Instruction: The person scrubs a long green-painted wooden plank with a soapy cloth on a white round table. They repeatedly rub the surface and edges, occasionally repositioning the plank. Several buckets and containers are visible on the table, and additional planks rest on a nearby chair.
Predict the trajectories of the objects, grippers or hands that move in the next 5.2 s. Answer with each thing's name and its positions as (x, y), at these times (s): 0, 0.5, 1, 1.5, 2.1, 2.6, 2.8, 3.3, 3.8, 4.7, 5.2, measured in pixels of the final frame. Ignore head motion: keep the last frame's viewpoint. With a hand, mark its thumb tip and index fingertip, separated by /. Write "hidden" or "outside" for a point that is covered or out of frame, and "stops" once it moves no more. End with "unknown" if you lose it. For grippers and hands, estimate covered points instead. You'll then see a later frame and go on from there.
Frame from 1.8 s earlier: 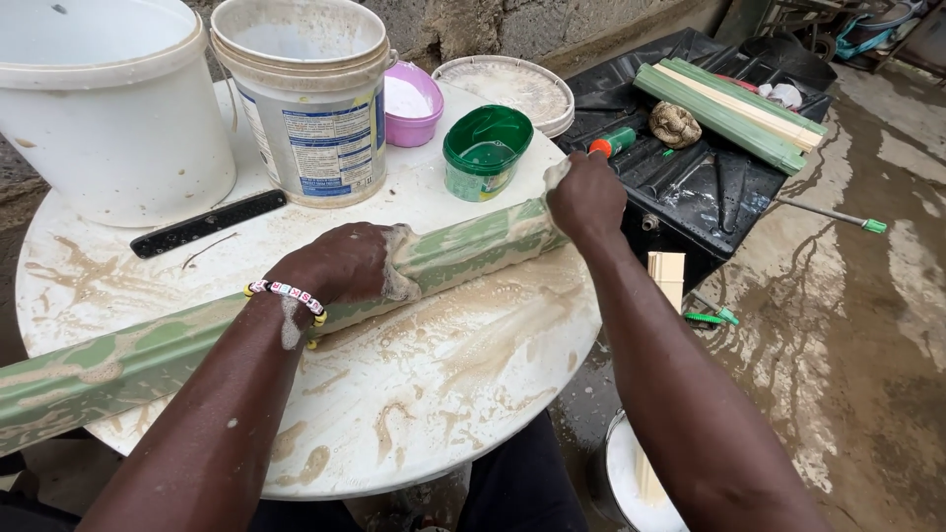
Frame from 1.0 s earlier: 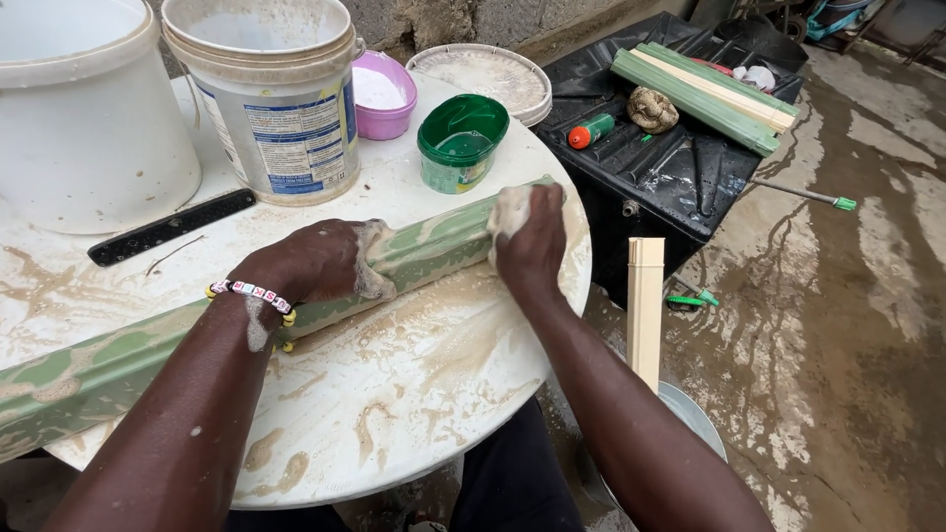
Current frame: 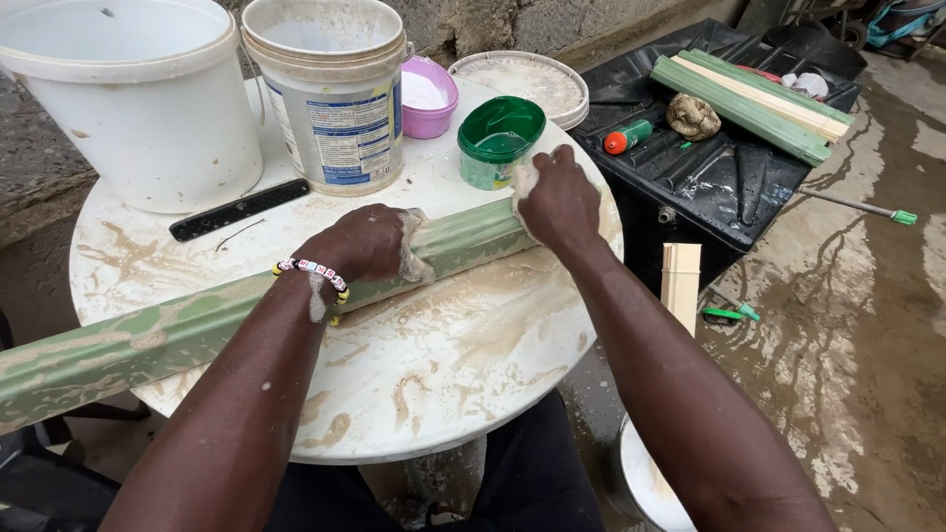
long green plank: (310, 296) (376, 286) (472, 266) (476, 256) (516, 242) (487, 267) (489, 255) (478, 251) (484, 243) (462, 251) (491, 248)
soapy cloth: (525, 183) (593, 184) (568, 201) (460, 232) (207, 318) (350, 286) (219, 336) (249, 306) (230, 300) (251, 316) (292, 284)
left hand: (411, 253)/(409, 250) (210, 358)/(203, 327) (260, 362)/(226, 308) (264, 362)/(239, 313) (288, 347)/(270, 318) (298, 356)/(269, 316) (294, 350)/(271, 320) (302, 360)/(269, 325) (291, 337)/(275, 319) (292, 345)/(264, 317) (311, 355)/(278, 322)
right hand: (523, 206)/(526, 176) (587, 175)/(598, 163) (572, 203)/(581, 194) (452, 234)/(469, 220) (199, 308)/(237, 297) (364, 270)/(373, 250) (231, 310)/(250, 290) (255, 279)/(279, 279) (239, 283)/(248, 281) (265, 274)/(276, 270) (317, 254)/(324, 252)

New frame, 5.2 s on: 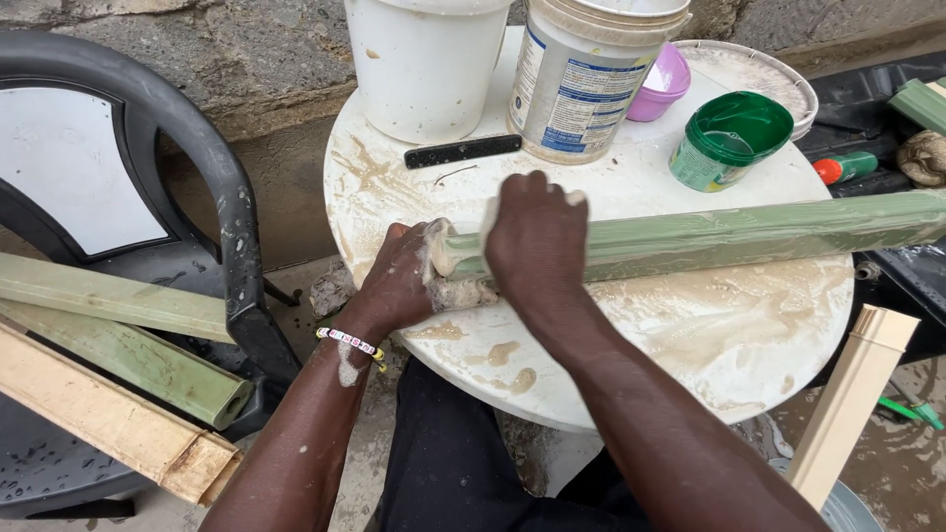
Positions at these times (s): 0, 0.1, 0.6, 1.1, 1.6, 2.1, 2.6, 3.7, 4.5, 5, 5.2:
long green plank: (712, 238) (713, 234) (683, 242) (680, 237) (685, 223) (722, 225) (700, 210) (672, 245) (648, 256) (644, 239) (648, 244)
soapy cloth: (491, 222) (504, 192) (802, 201) (536, 225) (729, 185) (429, 258) (593, 240) (778, 223) (861, 218) (477, 240) (753, 201)
left hand: (495, 291)/(467, 254) (478, 293)/(458, 263) (468, 302)/(439, 260) (452, 267)/(422, 232) (477, 299)/(448, 212) (462, 298)/(456, 241) (474, 299)/(464, 220) (445, 326)/(429, 260) (422, 331)/(407, 255) (411, 324)/(396, 245) (414, 327)/(400, 252)
right hand: (526, 200)/(525, 200) (454, 203)/(450, 202) (792, 180)/(814, 180) (538, 204)/(560, 203) (740, 166)/(756, 171) (441, 250)/(447, 229) (592, 233)/(606, 225) (773, 234)/(779, 215) (872, 211)/(871, 193) (483, 230)/(492, 207) (740, 206)/(754, 189)

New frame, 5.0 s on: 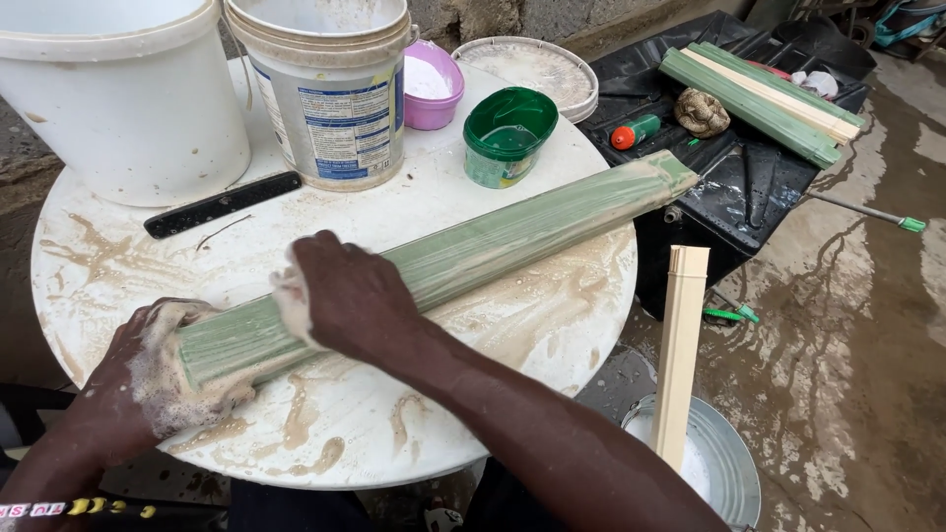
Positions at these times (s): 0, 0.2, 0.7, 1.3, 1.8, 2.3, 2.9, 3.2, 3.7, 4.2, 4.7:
long green plank: (473, 253) (474, 259) (488, 269) (476, 269) (487, 256) (463, 261) (469, 263) (474, 258) (470, 273) (327, 315) (230, 348)
soapy cloth: (293, 301) (556, 197) (213, 331) (537, 245) (355, 324) (276, 327) (209, 316) (234, 348) (494, 256) (483, 258) (541, 237)
left hand: (248, 408)/(211, 325) (251, 411)/(217, 332) (265, 396)/(228, 329) (260, 407)/(225, 329) (266, 399)/(234, 317) (251, 391)/(225, 312) (242, 358)/(228, 301) (257, 377)/(226, 305) (232, 406)/(211, 315) (331, 378)/(296, 286) (363, 363)/(333, 289)
right hand: (293, 290)/(304, 261) (547, 204)/(556, 186) (250, 325)/(253, 292) (536, 233)/(545, 228) (342, 320)/(353, 300) (274, 313)/(282, 286) (223, 303)/(212, 272) (234, 400)/(220, 350) (489, 250)/(489, 224) (489, 254)/(498, 237) (544, 236)/(544, 226)

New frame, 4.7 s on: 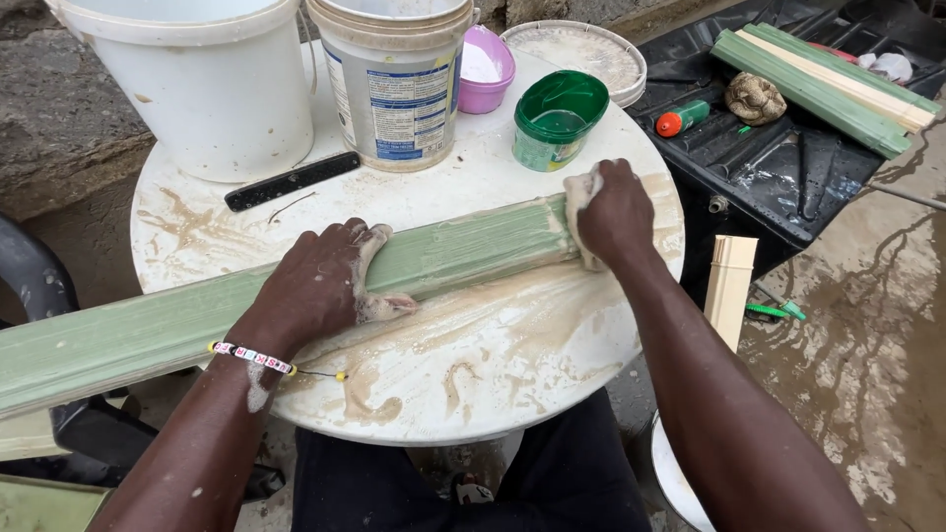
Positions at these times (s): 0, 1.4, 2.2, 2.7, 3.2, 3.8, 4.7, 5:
long green plank: (303, 296) (265, 287) (282, 288) (295, 283) (302, 284) (294, 290) stops
soapy cloth: (581, 207) (541, 210) (547, 229) (556, 212) (570, 196) (533, 226) (549, 206) (561, 249)
left hand: (417, 314)/(389, 248) (493, 241)/(485, 204) (487, 246)/(487, 209) (484, 246)/(484, 206) (492, 255)/(482, 214) (502, 262)/(482, 215) (496, 259)/(484, 218) (502, 253)/(486, 215)
right hand: (585, 205)/(584, 197) (558, 196)/(560, 188) (565, 226)/(561, 200) (583, 211)/(576, 192) (576, 181)/(569, 159) (561, 216)/(551, 205) (553, 176)/(554, 173) (567, 233)/(574, 222)

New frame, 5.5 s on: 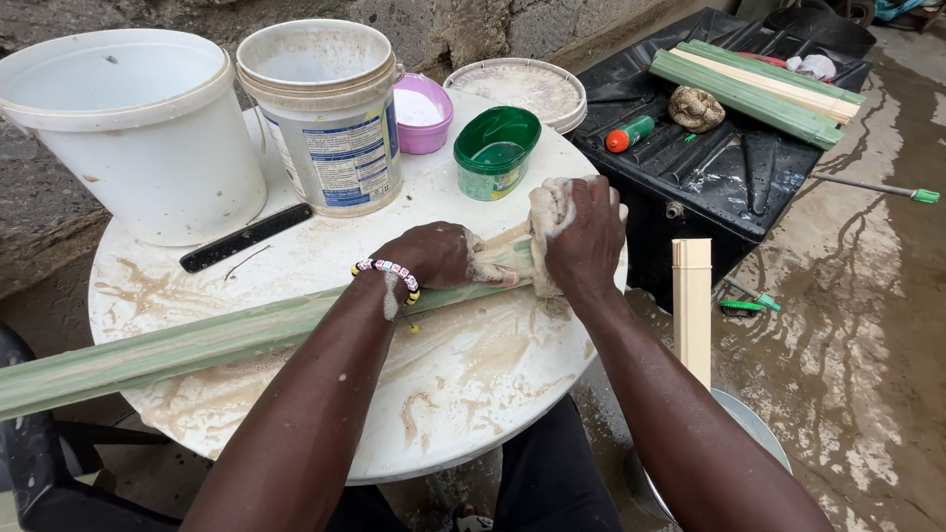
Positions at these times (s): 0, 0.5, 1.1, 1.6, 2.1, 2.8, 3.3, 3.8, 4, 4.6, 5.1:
long green plank: (281, 325) (297, 348) (308, 340) (304, 332) (303, 325) (299, 337) (312, 320) (300, 320) (301, 323) stops
soapy cloth: (550, 222) (566, 232) (529, 254) (527, 252) (584, 220) (496, 288) (481, 271) (483, 254) (568, 218) (556, 223) (562, 224)
left hand: (477, 275)/(465, 264) (399, 307)/(400, 270) (433, 304)/(412, 245) (431, 303)/(416, 245) (420, 296)/(413, 241) (434, 295)/(411, 239) (415, 294)/(410, 237) (414, 284)/(407, 231) (407, 285)/(407, 229) (397, 288)/(405, 235) (393, 284)/(406, 232)
right hand: (546, 207)/(559, 198) (576, 205)/(576, 206) (548, 225)/(537, 233) (537, 251)/(537, 242) (570, 221)/(585, 219) (515, 260)/(529, 249) (478, 262)/(490, 253) (483, 247)/(494, 243) (570, 196)/(579, 198) (544, 217)/(560, 212) (562, 206)/(589, 191)

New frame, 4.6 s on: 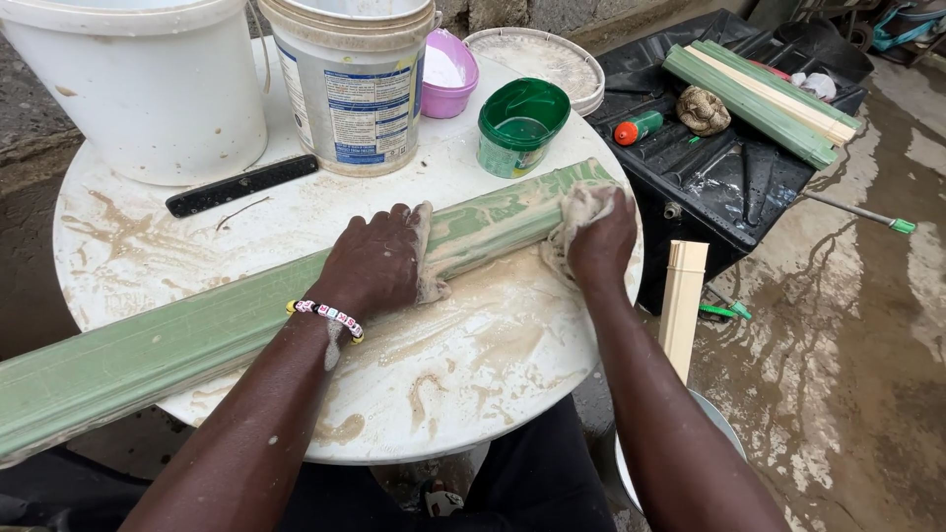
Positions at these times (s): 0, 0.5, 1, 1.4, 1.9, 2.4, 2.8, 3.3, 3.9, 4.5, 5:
soapy cloth: (578, 216) (583, 216) (593, 209) (602, 212) (616, 199) (618, 210) (607, 217) (568, 184) (558, 173) (558, 177) (575, 184)
left hand: (414, 267)/(424, 210) (411, 263)/(425, 207) (414, 261)/(426, 205) (413, 266)/(427, 210) (420, 266)/(427, 204) (436, 267)/(429, 202) (414, 272)/(422, 211) (436, 269)/(422, 203) (435, 271)/(421, 204) (427, 268)/(424, 211) (452, 273)/(430, 203)
right hand: (566, 208)/(584, 204) (587, 198)/(616, 186) (599, 199)/(613, 194) (620, 192)/(628, 198) (621, 196)/(637, 187) (627, 188)/(632, 191) (606, 207)/(609, 211) (574, 158)/(581, 148) (559, 146)/(568, 142) (562, 141)/(571, 142) (580, 166)/(590, 157)

